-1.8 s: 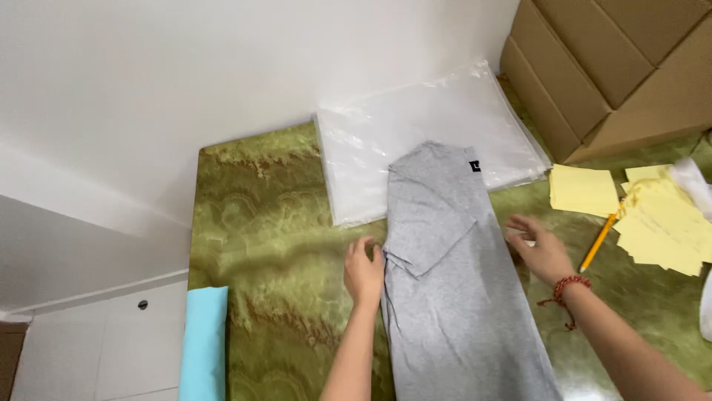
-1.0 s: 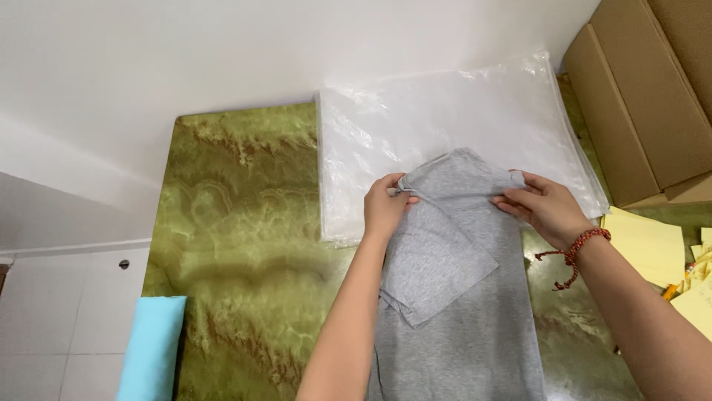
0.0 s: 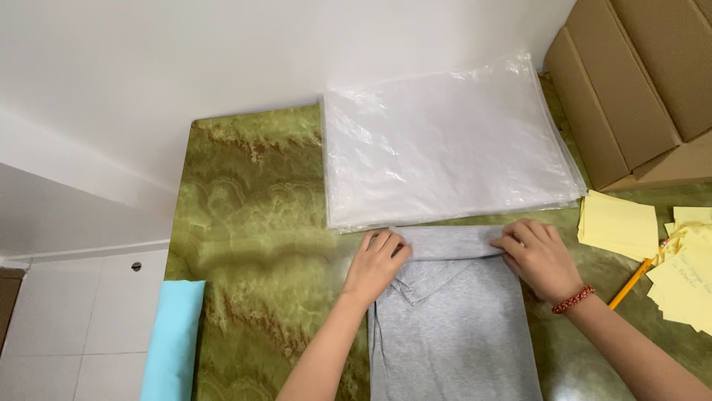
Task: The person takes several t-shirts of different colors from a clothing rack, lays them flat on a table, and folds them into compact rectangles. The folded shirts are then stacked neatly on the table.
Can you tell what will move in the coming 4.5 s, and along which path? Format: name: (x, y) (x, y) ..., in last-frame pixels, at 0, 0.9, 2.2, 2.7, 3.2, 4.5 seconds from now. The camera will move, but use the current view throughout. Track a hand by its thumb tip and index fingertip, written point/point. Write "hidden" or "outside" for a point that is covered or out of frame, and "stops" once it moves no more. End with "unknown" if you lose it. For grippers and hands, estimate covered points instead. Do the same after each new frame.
grey t-shirt: (451, 306) (448, 323) (435, 311) (435, 311) (443, 328) (437, 363)
left hand: (401, 254)/(404, 253) (400, 306)/(400, 295) (394, 273)/(401, 246) (392, 267)/(394, 234) (398, 315)/(400, 300) (397, 374)/(405, 326)
right hand: (504, 255)/(502, 246) (520, 294)/(518, 292) (489, 288)/(482, 260) (494, 274)/(498, 254) (535, 322)/(514, 307) (487, 394)/(489, 355)

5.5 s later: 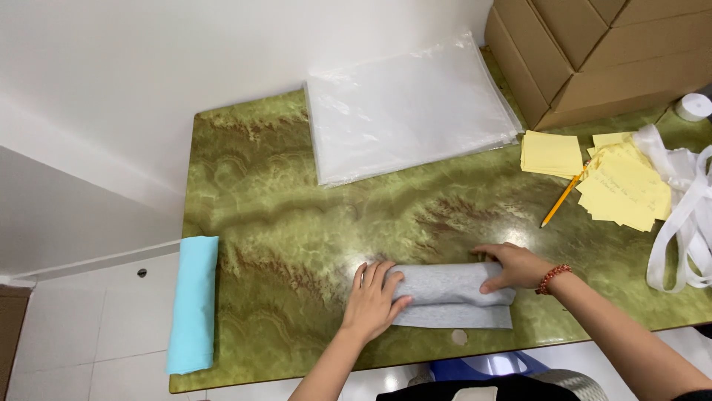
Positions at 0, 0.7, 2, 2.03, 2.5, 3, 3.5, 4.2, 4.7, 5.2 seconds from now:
grey t-shirt: (447, 293) (445, 286) (230, 291) (229, 292) hidden hidden hidden hidden hidden hidden
left hand: (411, 296)/(398, 280) (423, 316)/(435, 284) (251, 322)/(221, 306) (247, 325)/(224, 304) (432, 225)/(433, 202) outside unknown
right hand: (481, 294)/(473, 250) (470, 304)/(470, 264) (385, 319)/(379, 269) (386, 320)/(379, 270) (471, 273)/(470, 247) outside unknown

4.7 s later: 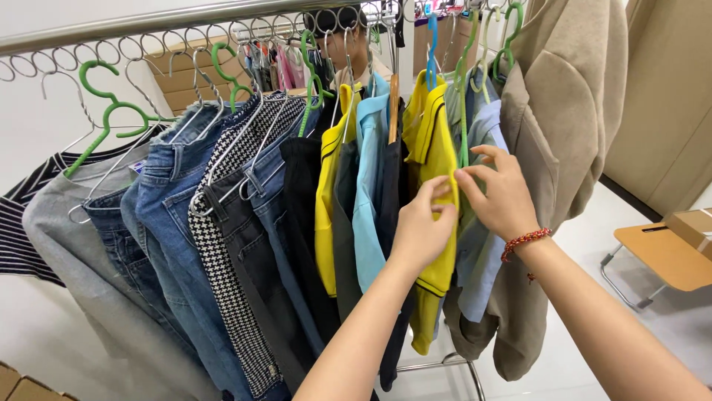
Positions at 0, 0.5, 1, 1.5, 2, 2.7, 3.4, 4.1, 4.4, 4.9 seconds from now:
yellow polo shirt with black trim: (433, 212) (448, 212) (444, 227) (441, 226) (452, 243) (475, 335) outside outside outside outside
left hand: (449, 207)/(445, 177) (456, 119)/(419, 117) (483, 158)/(453, 155) (453, 186)/(449, 163) (459, 197)/(450, 178) (444, 269)/(437, 246) outside outside outside outside
right hand: (459, 172)/(463, 172) (471, 174)/(478, 172) (463, 179)/(467, 174) (454, 188)/(454, 185) (458, 195)/(456, 191) (479, 227)/(468, 216) outside outside outside outside

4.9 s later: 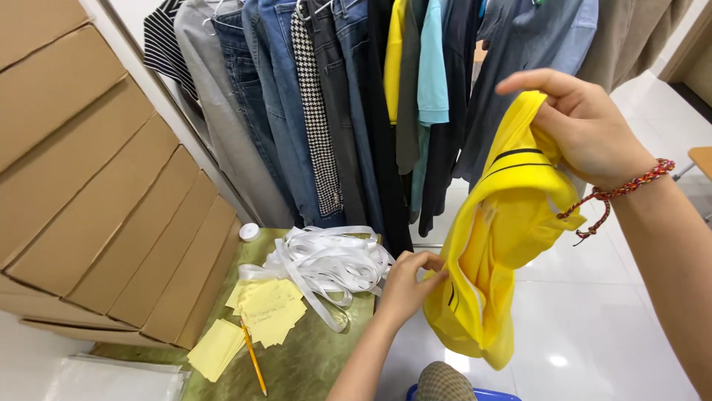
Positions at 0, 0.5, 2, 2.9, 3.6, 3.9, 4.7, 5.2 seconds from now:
yellow polo shirt with black trim: (501, 239) (514, 231) (459, 250) (465, 261) (485, 214) (479, 228) (471, 260) (409, 323)
left hand: (445, 272)/(444, 270) (430, 259)/(425, 254) (494, 221)/(474, 190) (456, 212)/(445, 183) (432, 259)/(427, 247) (371, 235)/(375, 235) (319, 269)/(330, 275) outside/(290, 399)
right hand: (533, 117)/(501, 93) (601, 130)/(574, 130) (488, 234)/(473, 198) (484, 191)/(508, 191) (509, 136)/(535, 134) (550, 145)/(567, 139) (553, 144)/(581, 131) (453, 198)/(461, 180)

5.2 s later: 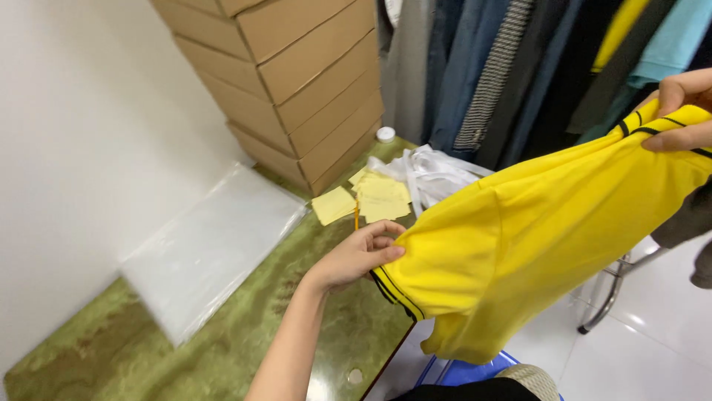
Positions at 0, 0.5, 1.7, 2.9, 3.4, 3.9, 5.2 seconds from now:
yellow polo shirt with black trim: (534, 234) (334, 273) (252, 283) (252, 286) (251, 287) (269, 293) (268, 287)
left hand: (403, 249)/(407, 237) (232, 399)/(253, 386) (177, 338)/(185, 340) (193, 327)/(190, 326) (217, 335)/(183, 307) (276, 316)/(257, 293) (219, 294)/(213, 294)
right hand: (646, 150)/(670, 134) (355, 162)/(359, 149) (240, 218)/(255, 214) (228, 287)/(218, 266) (240, 314)/(229, 309) (252, 284)/(247, 268) (259, 237)/(266, 240)

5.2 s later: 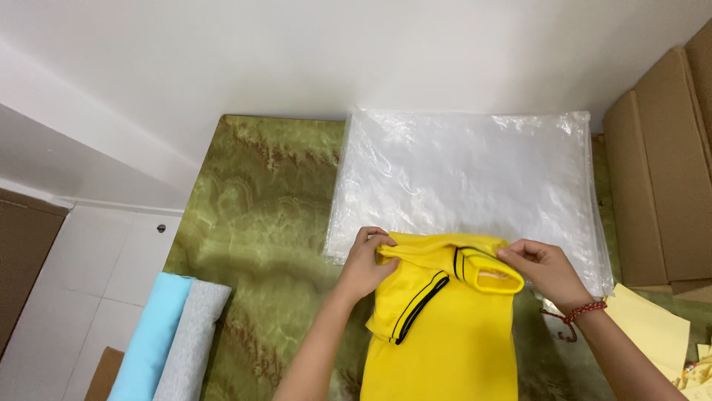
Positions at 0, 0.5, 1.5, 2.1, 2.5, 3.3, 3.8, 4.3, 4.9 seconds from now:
yellow polo shirt with black trim: (445, 317) (444, 322) (447, 367) (446, 397) outside (457, 383) (456, 389) outside outside
left hand: (398, 261)/(392, 248) (389, 255)/(397, 231) (373, 300)/(391, 297) (404, 347)/(396, 326) (405, 350)/(404, 321) (409, 345)/(422, 317) (411, 348)/(410, 289) (385, 369)/(408, 356) (395, 386)/(402, 319)
right hand: (498, 250)/(498, 258) (489, 280)/(494, 250) (496, 304)/(506, 292) (503, 359)/(495, 361) (482, 392)/(480, 360) (496, 336)/(488, 298) (502, 353)/(505, 308) (527, 392)/(517, 367) (498, 394)/(497, 339)

